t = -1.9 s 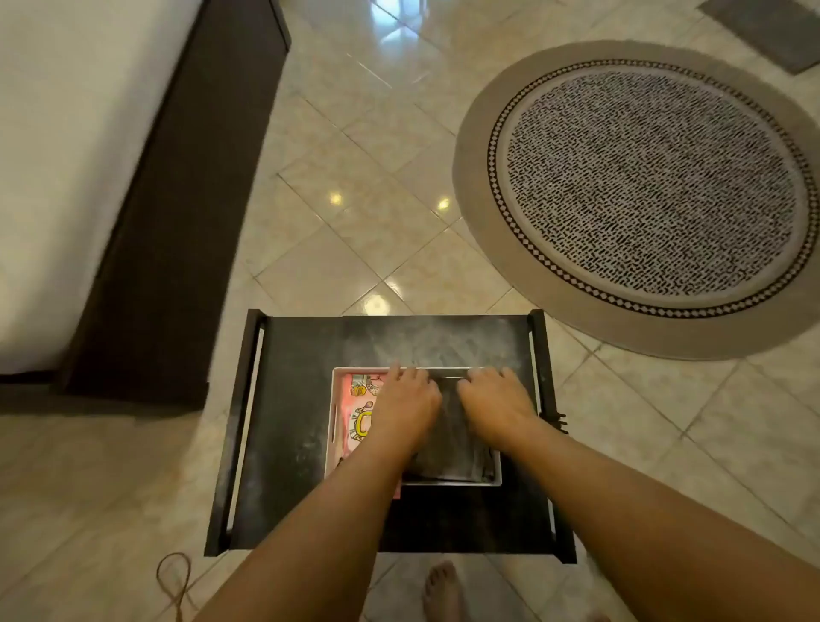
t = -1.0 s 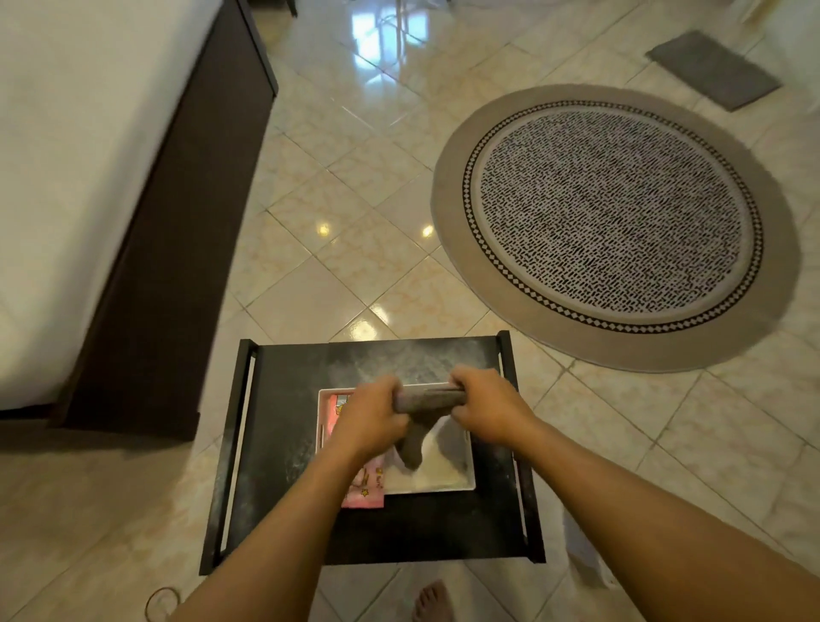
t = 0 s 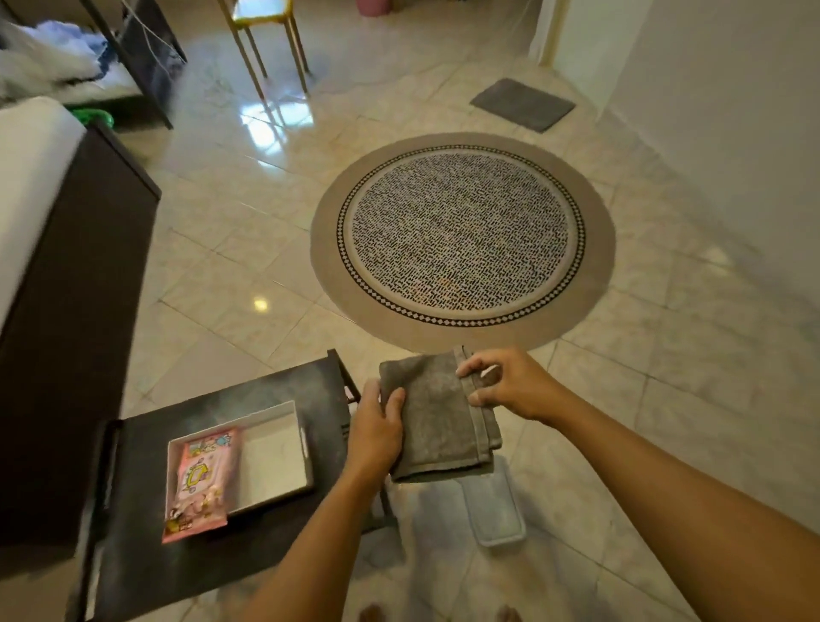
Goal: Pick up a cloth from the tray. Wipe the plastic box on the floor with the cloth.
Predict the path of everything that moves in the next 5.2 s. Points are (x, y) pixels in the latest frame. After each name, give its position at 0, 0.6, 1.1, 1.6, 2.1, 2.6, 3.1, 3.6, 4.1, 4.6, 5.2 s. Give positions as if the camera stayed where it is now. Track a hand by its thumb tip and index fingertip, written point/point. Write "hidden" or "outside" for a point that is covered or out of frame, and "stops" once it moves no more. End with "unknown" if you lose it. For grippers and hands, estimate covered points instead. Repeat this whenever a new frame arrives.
folded grey cloth: (438, 415) (483, 496) (485, 505) (489, 507) (486, 506) (485, 505) (476, 498) (479, 510) (480, 502) stops
left hand: (399, 384)/(401, 381) (461, 479)/(459, 477) (465, 492)/(447, 480) (502, 512)/(496, 477) (506, 506)/(498, 471) (507, 503)/(504, 472) (495, 487)/(493, 461) (503, 505)/(493, 469) (492, 489)/(487, 460) (498, 502)/(495, 472) (490, 489)/(487, 459)
right hand: (473, 404)/(458, 380) (510, 490)/(496, 473) (510, 477)/(509, 452) (519, 494)/(513, 465) (513, 503)/(503, 463) (514, 504)/(502, 462) (513, 505)/(503, 462) stops

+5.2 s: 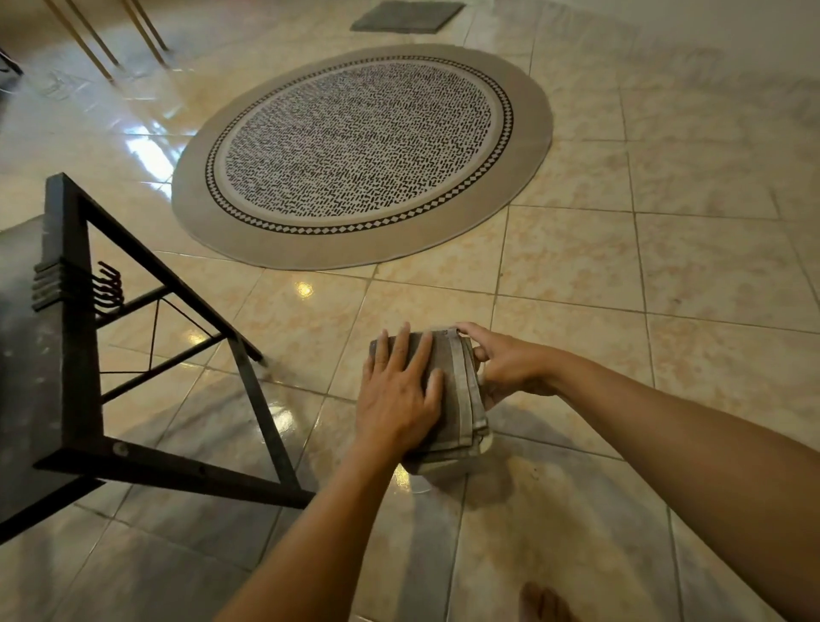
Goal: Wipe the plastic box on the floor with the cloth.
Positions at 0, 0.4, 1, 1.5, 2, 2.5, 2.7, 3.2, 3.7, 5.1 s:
folded grey cloth: (428, 395) (416, 399) (426, 417) (419, 393) (412, 393) (419, 406) (408, 398) (408, 404) (395, 388) (403, 386)
left hand: (440, 369)/(425, 326) (438, 387)/(420, 340) (466, 398)/(434, 351) (446, 365)/(433, 324) (447, 366)/(442, 325) (456, 392)/(446, 344) (441, 377)/(422, 332) (446, 385)/(437, 341) (418, 361)/(403, 320) (421, 368)/(408, 329)
right hand: (479, 394)/(445, 331) (474, 387)/(447, 326) (478, 389)/(443, 327) (478, 389)/(444, 326) (474, 391)/(441, 326) (475, 392)/(437, 327) (471, 389)/(437, 325) (471, 390)/(432, 326) stops

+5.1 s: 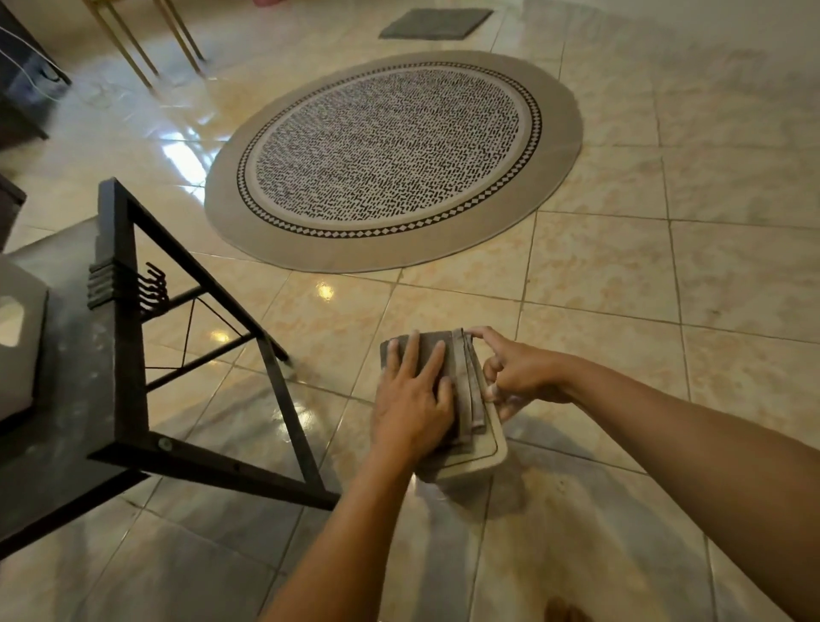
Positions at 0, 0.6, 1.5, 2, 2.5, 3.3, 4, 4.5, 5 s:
folded grey cloth: (430, 391) (447, 437) (431, 426) (443, 410) (434, 406) (433, 403) (447, 450) (426, 408) (439, 465)
left hand: (450, 374)/(437, 334) (492, 421)/(465, 372) (472, 412)/(437, 367) (463, 386)/(443, 341) (455, 384)/(440, 339) (469, 391)/(465, 345) (491, 432)/(449, 384) (453, 382)/(426, 341) (478, 452)/(450, 405)
right hand: (493, 399)/(459, 328) (486, 403)/(454, 335) (494, 398)/(459, 333) (481, 405)/(456, 332) (495, 402)/(456, 332) (479, 407)/(448, 338) (484, 405)/(446, 340) (488, 401)/(446, 335) (490, 399)/(451, 335)

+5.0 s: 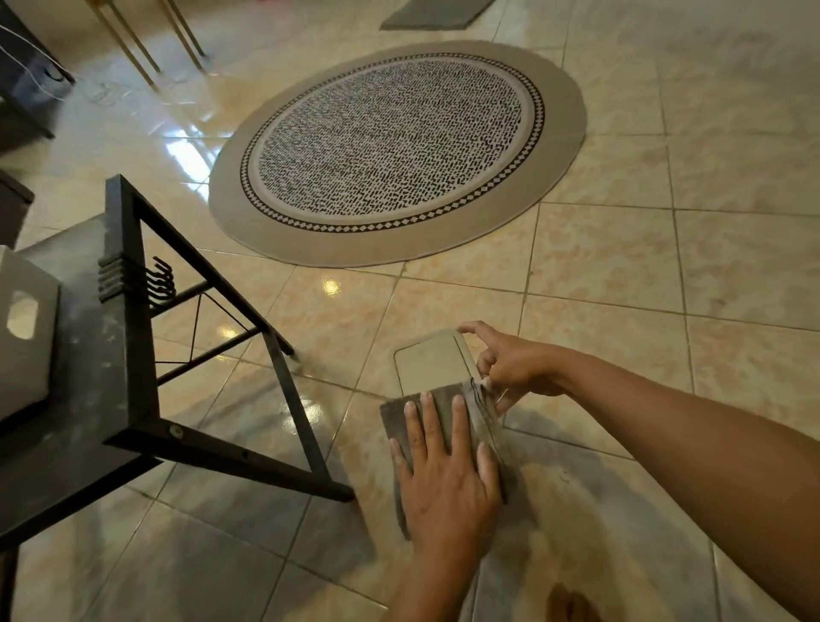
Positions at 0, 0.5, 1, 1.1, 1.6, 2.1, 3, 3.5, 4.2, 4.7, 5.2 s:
folded grey cloth: (442, 454) (437, 399) (408, 393) (396, 396) (406, 388) (414, 381) (410, 388) (424, 378) (404, 390) (419, 398) (423, 378)
clear plastic box with lid: (445, 398) (463, 385) (456, 386) (451, 389) (454, 399) (454, 391) (440, 387) (433, 386) (430, 384) (426, 385) (424, 380)
left hand: (480, 441)/(453, 396) (461, 400)/(458, 352) (457, 383)/(446, 342) (448, 381)/(438, 341) (448, 373)/(426, 335) (459, 369)/(455, 351) (457, 386)/(452, 342) (457, 373)/(439, 332) (440, 369)/(429, 328) (468, 384)/(461, 340) (469, 360)/(464, 321)
right hand: (492, 390)/(454, 327) (488, 310)/(469, 297) (501, 352)/(494, 327) (490, 369)/(483, 335) (505, 372)/(470, 331) (508, 371)/(479, 329) (494, 369)/(469, 329) (492, 370)/(469, 327) (483, 374)/(462, 329) stops

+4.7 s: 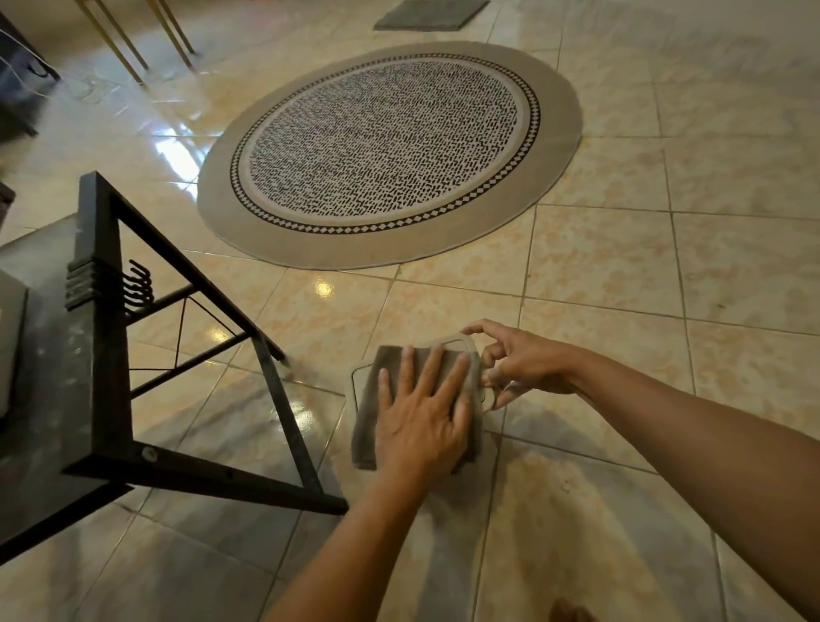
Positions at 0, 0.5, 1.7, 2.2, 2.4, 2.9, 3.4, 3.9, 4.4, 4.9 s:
folded grey cloth: (416, 408) (420, 386) (410, 386) (421, 396) (388, 394) (389, 410) (405, 406) (396, 397) (415, 400) (402, 398)
clear plastic box with lid: (423, 394) (421, 389) (415, 387) (415, 392) (414, 387) (412, 391) (409, 389) stops
left hand: (467, 393)/(460, 346) (469, 367)/(463, 326) (452, 360)/(443, 320) (465, 377)/(455, 334) (421, 362)/(408, 325) (423, 378)/(410, 339) (445, 384)/(431, 341) (427, 364)/(409, 326) (459, 376)/(452, 333) (441, 381)/(432, 344)
right hand: (486, 384)/(458, 335) (484, 380)/(455, 333) (478, 377)/(451, 330) (475, 371)/(448, 334) (470, 372)/(448, 331) (468, 372)/(445, 330) (469, 373)/(444, 332) (473, 386)/(444, 330) stops

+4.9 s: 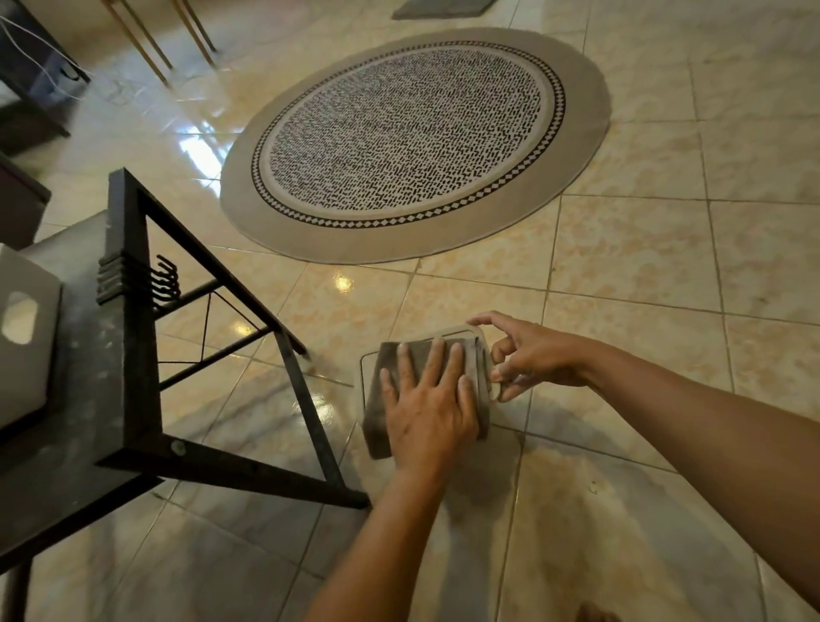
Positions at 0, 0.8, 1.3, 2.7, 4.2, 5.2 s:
folded grey cloth: (425, 395) (446, 397) (430, 380) (442, 379) (444, 388) (425, 367)
clear plastic box with lid: (427, 383) (427, 382) (424, 379) (423, 377) (421, 378) (468, 378)
left hand: (465, 378)/(455, 340) (494, 387)/(470, 335) (463, 359)/(463, 317) (476, 361)/(477, 318) (474, 369)/(465, 327) (449, 337)/(440, 303)

